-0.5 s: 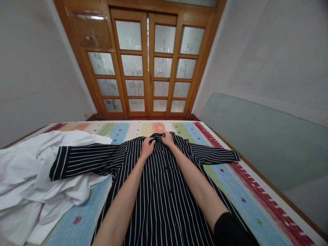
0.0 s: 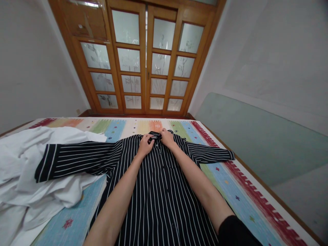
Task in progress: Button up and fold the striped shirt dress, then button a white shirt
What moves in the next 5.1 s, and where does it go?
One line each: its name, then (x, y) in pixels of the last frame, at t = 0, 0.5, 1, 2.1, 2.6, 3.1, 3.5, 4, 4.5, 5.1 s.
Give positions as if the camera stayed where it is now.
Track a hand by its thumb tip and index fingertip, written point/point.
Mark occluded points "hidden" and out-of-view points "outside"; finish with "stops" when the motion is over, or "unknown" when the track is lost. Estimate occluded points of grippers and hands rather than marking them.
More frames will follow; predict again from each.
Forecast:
left hand: (151, 139)/(154, 137) (145, 136)/(149, 137) (141, 132)/(145, 127) (144, 132)/(142, 133) (139, 135)/(139, 136) (150, 142)/(149, 140) (156, 149)/(155, 141) (160, 153)/(160, 148) (160, 154)/(159, 148) (156, 150)/(155, 144)
right hand: (163, 137)/(159, 136) (169, 135)/(164, 136) (162, 138)/(159, 128) (165, 145)/(165, 139) (163, 141)/(165, 138) (164, 144)/(166, 139) (161, 153)/(164, 145) (186, 143)/(187, 142) (197, 144)/(198, 145) (157, 140)/(156, 140)

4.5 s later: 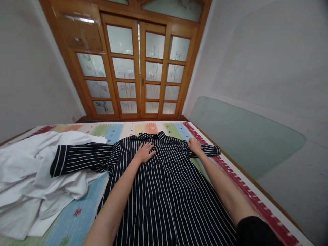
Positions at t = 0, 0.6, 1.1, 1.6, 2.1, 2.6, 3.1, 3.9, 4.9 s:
black and white striped shirt dress: (155, 187) (152, 184) (152, 183) (151, 181) (151, 178) stops
left hand: (155, 151)/(155, 147) (152, 148)/(151, 143) (131, 147)/(126, 144) (135, 138)/(135, 136) (139, 137)/(138, 138) (139, 136)/(140, 132) (144, 138)/(146, 134) (148, 137)/(148, 136) (150, 138)/(149, 137)
right hand: (188, 142)/(189, 142) (152, 140)/(152, 140) (151, 141)/(153, 139) (154, 140)/(154, 141) (154, 140)/(154, 140) (152, 140)/(154, 140) (153, 139)/(154, 140) (153, 137)/(152, 136) (154, 137)/(150, 137)

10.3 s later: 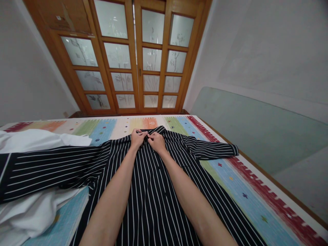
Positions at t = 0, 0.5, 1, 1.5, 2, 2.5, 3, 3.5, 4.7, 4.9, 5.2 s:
left hand: (148, 132)/(140, 132) (148, 133)/(140, 132) (149, 136)/(143, 132) (143, 134)/(143, 135) (140, 135)/(141, 128) (141, 134)/(143, 130) (139, 128)/(141, 129) (140, 133)/(142, 132) (135, 127)/(140, 125) (137, 130)/(143, 128) (139, 134)/(142, 135)
right hand: (149, 138)/(147, 136) (149, 138)/(148, 139) (152, 135)/(151, 137) (156, 135)/(154, 132) (148, 138)/(147, 133) (146, 139)/(147, 133) (146, 139)/(146, 133) (145, 137)/(149, 131) (162, 128)/(160, 127) (164, 130)/(161, 129) (167, 131)/(163, 130)

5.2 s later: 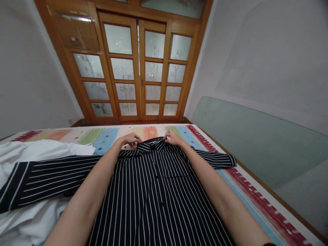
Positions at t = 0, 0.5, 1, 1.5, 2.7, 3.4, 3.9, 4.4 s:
black and white striped shirt dress: (150, 191) (149, 195) (149, 192) (149, 193) (151, 191) (150, 190) (152, 196) (153, 216)
left hand: (140, 143)/(142, 144) (136, 143)/(136, 143) (138, 138)/(139, 137) (139, 141)/(135, 144) (133, 143)/(134, 142) (131, 141)/(131, 141) (142, 154)/(138, 157) (153, 170)/(150, 173)
right hand: (167, 141)/(163, 140) (161, 140)/(160, 142) (158, 137)/(158, 136) (160, 137)/(163, 135) (171, 142)/(174, 141) (175, 141)/(179, 141) (158, 156)/(160, 156) (156, 168)/(157, 168)

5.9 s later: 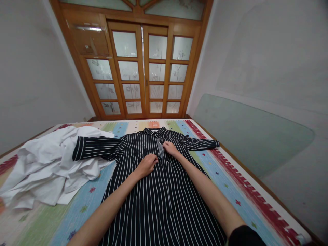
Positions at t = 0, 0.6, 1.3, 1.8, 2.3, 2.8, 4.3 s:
black and white striped shirt dress: (156, 179) (154, 174) stops
left hand: (156, 160)/(157, 163) (132, 138)/(131, 136) (128, 135)/(128, 138) (130, 139)/(128, 137) (131, 138)/(130, 138) (127, 135)/(128, 136) (154, 143)/(155, 142)
right hand: (163, 145)/(163, 147) (155, 150)/(155, 149) (155, 150)/(155, 149) (155, 150)/(155, 149) (155, 150)/(155, 149) (155, 150)/(155, 149) (159, 150)/(160, 152)

